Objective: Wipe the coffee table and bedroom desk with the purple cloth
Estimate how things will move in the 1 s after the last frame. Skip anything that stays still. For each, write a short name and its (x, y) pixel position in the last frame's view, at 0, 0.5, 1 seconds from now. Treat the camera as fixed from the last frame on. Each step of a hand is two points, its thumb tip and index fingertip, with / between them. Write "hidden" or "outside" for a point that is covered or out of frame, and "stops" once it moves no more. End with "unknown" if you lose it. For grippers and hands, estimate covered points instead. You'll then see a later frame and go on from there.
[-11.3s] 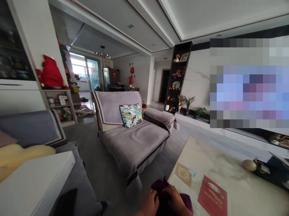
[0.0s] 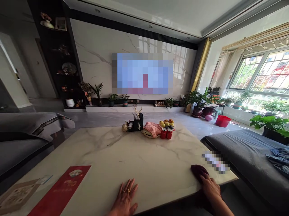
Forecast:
purple cloth: (199, 174) (157, 163) (189, 164)
right hand: (206, 182)/(198, 173) (153, 170)/(149, 163) (187, 162)/(182, 155)

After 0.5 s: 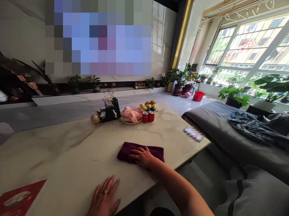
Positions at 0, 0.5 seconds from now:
purple cloth: (139, 153) (172, 145)
right hand: (135, 162)/(129, 155) (170, 143)/(165, 137)

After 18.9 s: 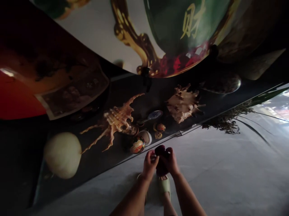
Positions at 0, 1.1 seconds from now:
purple cloth: (161, 160) (167, 156)
left hand: (156, 154)/(153, 150) (169, 159)/(161, 148)
right hand: (160, 155)/(165, 151) (173, 158)/(168, 151)

